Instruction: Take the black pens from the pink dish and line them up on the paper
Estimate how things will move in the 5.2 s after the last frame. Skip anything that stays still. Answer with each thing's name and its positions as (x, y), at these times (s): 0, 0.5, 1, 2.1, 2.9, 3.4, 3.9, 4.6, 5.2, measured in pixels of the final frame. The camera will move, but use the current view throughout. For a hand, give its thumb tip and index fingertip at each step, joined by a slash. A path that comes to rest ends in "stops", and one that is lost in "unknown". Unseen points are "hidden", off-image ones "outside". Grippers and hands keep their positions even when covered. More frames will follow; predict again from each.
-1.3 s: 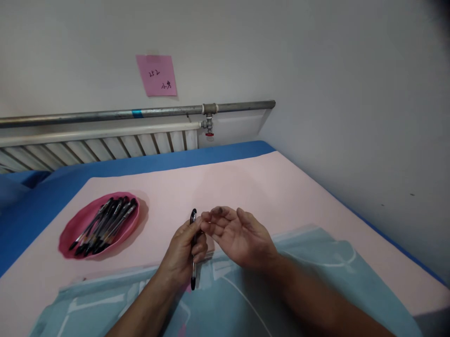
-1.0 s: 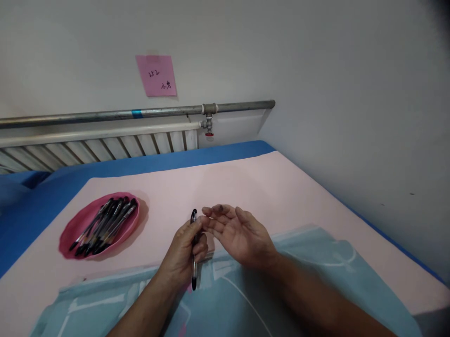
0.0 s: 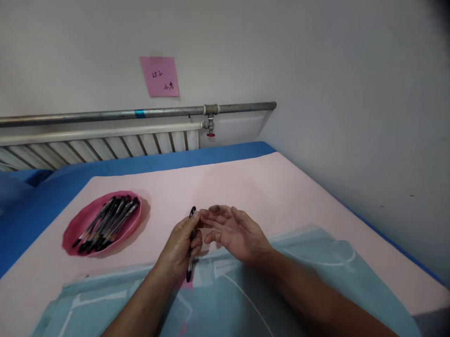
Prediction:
black capped pen: (191, 244) (190, 241) (190, 240) (188, 241) (190, 245) (187, 243) (187, 242) (187, 234) (183, 215)
left hand: (201, 212)/(203, 224) (202, 212)/(202, 219) (203, 213)/(203, 219) (201, 213)/(200, 221) (199, 215)/(204, 219) (197, 215)/(203, 216) (200, 216)/(204, 214) (192, 209)/(194, 207) (187, 206)/(193, 203)
right hand: (231, 207)/(216, 208) (226, 208)/(211, 211) (223, 209)/(211, 212) (225, 213)/(213, 214) (218, 224)/(208, 207) (196, 262)/(191, 229) (197, 262)/(190, 232) (193, 256)/(191, 244) (193, 240)/(190, 236)

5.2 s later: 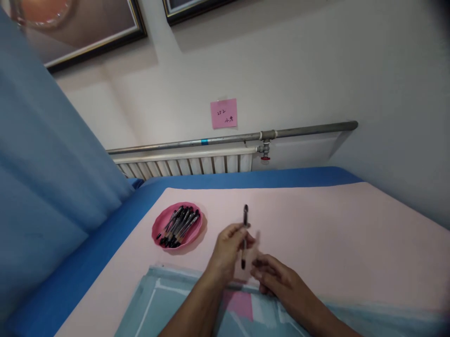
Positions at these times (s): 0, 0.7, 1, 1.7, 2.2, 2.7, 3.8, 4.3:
left hand: (250, 229)/(254, 228) (171, 217)/(172, 215) (171, 218)/(172, 217) (180, 217)/(175, 213) (187, 216)/(178, 209) stops
right hand: (256, 265)/(251, 261) (256, 279)/(254, 283) (257, 281)/(253, 285) (261, 286)/(258, 290) (261, 287)/(258, 291) (260, 287)/(257, 294) stops

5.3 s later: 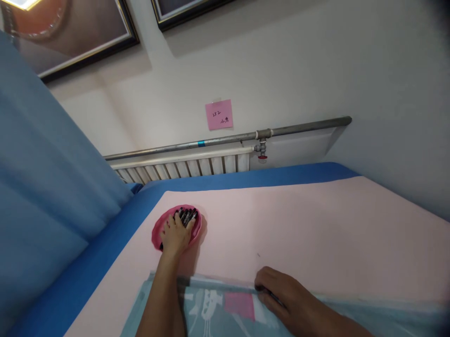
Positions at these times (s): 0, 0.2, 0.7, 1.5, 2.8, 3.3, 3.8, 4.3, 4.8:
bunch of black pens: (184, 221) (184, 221) (183, 222) (183, 222) (180, 229) stops
left hand: (192, 219)/(177, 212) (192, 222)/(178, 215) (191, 221)/(177, 216) (190, 221)/(178, 217) (203, 216)/(211, 231) unknown
right hand: (262, 290)/(260, 296) (262, 291)/(260, 297) (262, 291)/(260, 297) (262, 287)/(260, 295) (372, 223)/(329, 229) (342, 216)/(316, 230) (342, 218)/(316, 230) (328, 218)/(310, 230) (308, 223)/(298, 234)

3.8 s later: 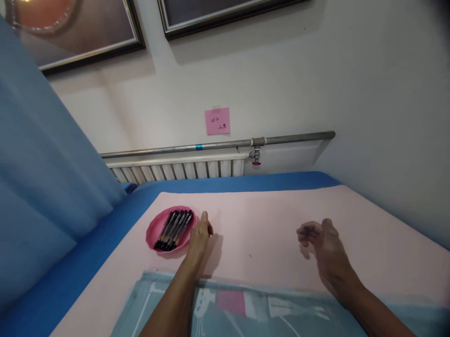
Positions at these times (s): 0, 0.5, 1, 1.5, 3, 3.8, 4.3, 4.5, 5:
clear pen barrel with black grip: hidden hidden hidden (188, 217) (253, 257) (261, 259) stops
black pen cap: hidden hidden hidden hidden (293, 232) (285, 247) stops
right hand: (325, 219)/(303, 231) (313, 220)/(298, 230) (296, 224)/(287, 235) (292, 227)/(284, 238) (286, 231)/(285, 234) (268, 244)/(271, 250) (265, 247)/(269, 251) (267, 245)/(266, 245) (267, 244)/(270, 248)

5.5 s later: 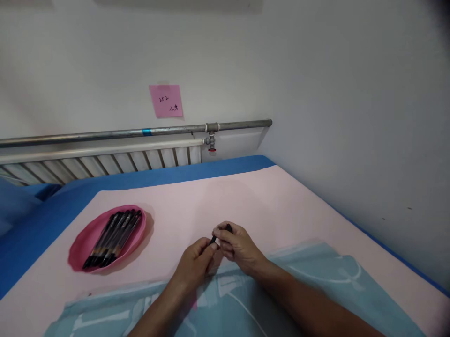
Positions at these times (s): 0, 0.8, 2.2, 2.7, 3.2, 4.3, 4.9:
clear pen barrel with black grip: (209, 245) (208, 245) (207, 245) (195, 250) (195, 258) (154, 241) (141, 247)
black pen cap: (229, 227) (228, 228) (225, 228) hidden hidden (223, 227) (215, 243)
thin black ink refill: hidden hidden hidden (235, 216) (205, 245) (159, 233) (144, 241)
left hand: (218, 242)/(213, 254) (218, 241)/(214, 253) (217, 241)/(214, 252) (209, 245)/(204, 253) (214, 242)/(212, 246) (160, 234)/(157, 235) (201, 237)/(201, 242)
right hand: (214, 230)/(217, 231) (214, 230)/(217, 231) (216, 233)/(217, 235) (243, 204)/(246, 208) unknown

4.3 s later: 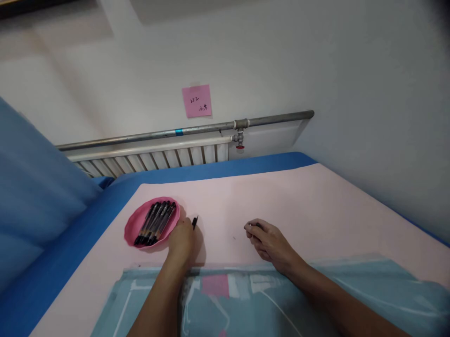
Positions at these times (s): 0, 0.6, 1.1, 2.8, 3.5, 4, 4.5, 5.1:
clear pen barrel with black grip: (193, 230) (188, 232) (188, 232) (167, 242) (176, 236) (177, 238) (176, 241) (175, 243)
black pen cap: (257, 226) (248, 241) (249, 245) (190, 228) (193, 228) (193, 228) (193, 231) (193, 233)
thin black ink refill: (195, 224) (191, 227) (191, 227) (186, 234) (193, 233) (192, 239) stops
left hand: (193, 225)/(190, 226) (234, 233)/(233, 238) (217, 234)/(214, 237) (192, 237)/(189, 231) (189, 226)/(190, 230) (188, 229)/(189, 231) (187, 232)/(188, 235) (184, 233)/(187, 235)
right hand: (246, 225)/(250, 231) (240, 240)/(237, 244) (236, 244)/(232, 239) (197, 232)/(191, 226) (199, 224)/(192, 217) (197, 228)/(190, 223) (197, 231)/(190, 226) (200, 229)/(194, 227)

